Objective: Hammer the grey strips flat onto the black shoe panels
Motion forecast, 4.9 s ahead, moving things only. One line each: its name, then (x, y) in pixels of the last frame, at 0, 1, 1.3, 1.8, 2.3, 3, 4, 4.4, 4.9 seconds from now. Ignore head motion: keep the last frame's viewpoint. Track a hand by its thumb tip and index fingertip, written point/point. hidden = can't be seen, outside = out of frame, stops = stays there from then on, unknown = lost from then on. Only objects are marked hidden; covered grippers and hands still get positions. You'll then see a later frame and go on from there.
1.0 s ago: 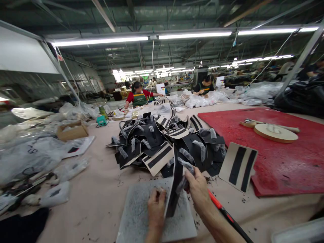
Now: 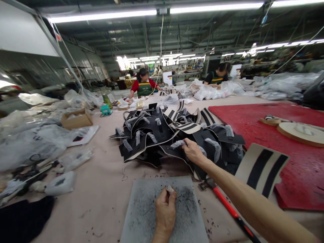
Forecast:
claw hammer with red and black handle: (226, 204) (226, 204) (226, 204) (226, 204) (226, 204) (246, 230) (239, 205) (244, 216) (244, 216)
small white-wrapped punch tool: (170, 190) (169, 194) (183, 184) (187, 188) (188, 189) (192, 193) (193, 194) (192, 193) (148, 172)
black panel with grey strip: (176, 146) (193, 222) (194, 223) (196, 227) (197, 229) (200, 237) (199, 236) (198, 236) (198, 223)
left hand: (175, 190)/(175, 193) (174, 194)/(173, 192) (189, 187)/(186, 181) (191, 191)/(191, 189) (192, 193)/(193, 192) (195, 197)/(199, 199) (195, 199)/(200, 198) (195, 199)/(199, 199) (158, 175)/(157, 172)
right hand: (183, 146)/(181, 145) (194, 220)/(191, 201) (196, 223)/(191, 206) (199, 225)/(192, 209) (198, 225)/(192, 208) (233, 217)/(236, 225) (236, 207)/(242, 221) (221, 220)/(207, 205) (208, 212)/(205, 207)

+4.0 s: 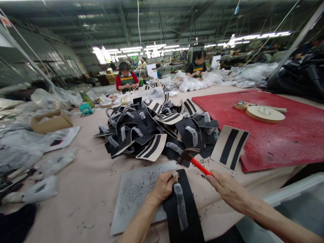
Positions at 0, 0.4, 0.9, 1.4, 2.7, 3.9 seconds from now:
claw hammer with red and black handle: (210, 175) (215, 184) (215, 184) (215, 184) (214, 192) (209, 177)
small white-wrapped punch tool: (175, 175) (175, 175) (132, 162) (165, 166) (173, 166) (172, 169)
black panel with grey strip: (182, 207) (182, 207) (181, 197) stops
left hand: (177, 178)/(181, 177) (177, 179)/(180, 178) (141, 163)/(140, 161) (170, 167)/(169, 165) (174, 170)/(177, 168) (173, 172)/(177, 172)
right hand: (207, 178)/(212, 188) (197, 190)/(186, 181) (185, 186)/(184, 183) (178, 191)/(175, 187) (207, 188)/(211, 193) (207, 175)/(214, 187)

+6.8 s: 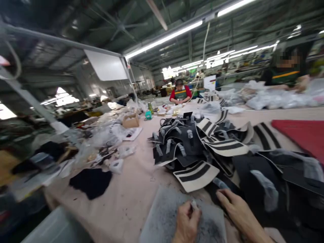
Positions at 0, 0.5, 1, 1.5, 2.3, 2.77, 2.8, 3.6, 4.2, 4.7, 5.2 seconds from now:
small white-wrapped punch tool: (193, 205) (194, 206) (187, 202) (188, 199) (209, 214) (211, 216) (211, 216) (215, 221) (216, 224) (217, 227) (207, 213)
black panel with grey strip: (196, 175) (194, 176) outside outside outside outside outside outside outside outside outside
left hand: (201, 207)/(202, 213) (201, 210)/(197, 217) (193, 205)/(194, 208) (191, 203)/(192, 201) (213, 220)/(214, 217) (214, 221)/(217, 221) (214, 221)/(217, 221) (216, 229)/(223, 232) (218, 231)/(224, 236) (219, 233)/(224, 236) (215, 221)/(214, 222)
right hand: (217, 192)/(216, 196) (191, 173)/(190, 176) outside/(216, 230) outside/(222, 242) outside outside outside outside outside unknown

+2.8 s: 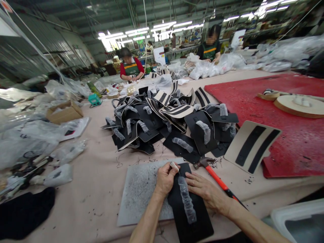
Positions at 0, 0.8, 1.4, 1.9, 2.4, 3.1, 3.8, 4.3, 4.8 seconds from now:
claw hammer with red and black handle: (224, 188) (226, 198) (220, 158) (229, 177) (236, 191) (236, 191) (236, 191) (236, 191) (234, 199)
left hand: (177, 168)/(179, 167) (179, 172)/(183, 171) (180, 172)/(184, 173) (180, 173)/(184, 173) (178, 167)/(177, 168) (173, 165)/(172, 168) (179, 164)/(179, 163) (179, 166)/(181, 165) (181, 169)/(184, 169)
right hand: (195, 196)/(181, 188) (218, 192)/(220, 194) (215, 167)/(217, 171) unknown

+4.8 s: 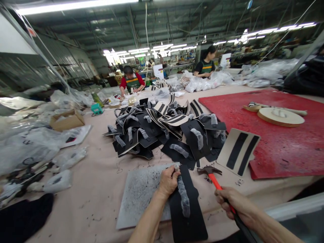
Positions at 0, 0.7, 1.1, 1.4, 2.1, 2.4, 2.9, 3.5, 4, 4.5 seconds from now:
claw hammer with red and black handle: (223, 194) (206, 161) (214, 176) (220, 186) (220, 186) (220, 186) (220, 186) (220, 186) (220, 186) (223, 185)
small white-wrapped punch tool: (177, 167) (177, 169) (177, 170) (176, 169) (168, 165) (165, 163) (162, 163) (167, 164) (171, 166) (173, 168)
black panel with grey strip: (185, 201) (185, 200) (185, 199) (184, 200) (123, 194) hidden hidden hidden hidden hidden
black panel with grey strip: (179, 151) (179, 151) (179, 151) (179, 151) (179, 151) (172, 149) (179, 148) (181, 196) (180, 198) (182, 200)
right hand: (216, 190)/(218, 194) (206, 162)/(207, 169) (211, 174)/(215, 183) (199, 185)/(188, 173) (163, 176)/(159, 161) (172, 158)/(170, 150) (177, 143)/(178, 139) (182, 196)/(180, 179) (181, 199)/(180, 180) (204, 183)/(203, 176)

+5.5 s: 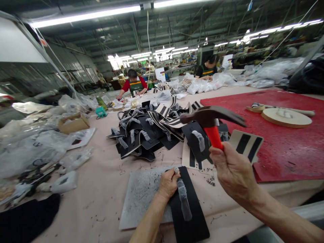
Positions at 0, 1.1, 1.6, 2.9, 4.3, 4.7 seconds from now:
claw hammer with red and black handle: (219, 150) (220, 192) (220, 192) (220, 192) (204, 180) (217, 186)
small white-wrapped punch tool: (177, 171) (165, 166) (152, 163) (174, 170) (177, 174) (177, 173)
left hand: (178, 175)/(181, 176) (168, 166)/(168, 168) (157, 162)/(157, 163) (176, 172)/(177, 171) (177, 177)/(181, 178) (177, 176)/(181, 176)
right hand: (207, 159)/(208, 165) (189, 200)/(180, 196) (187, 185)/(189, 182) (176, 192)/(178, 190) (205, 175)/(208, 181) (213, 183)/(214, 187)

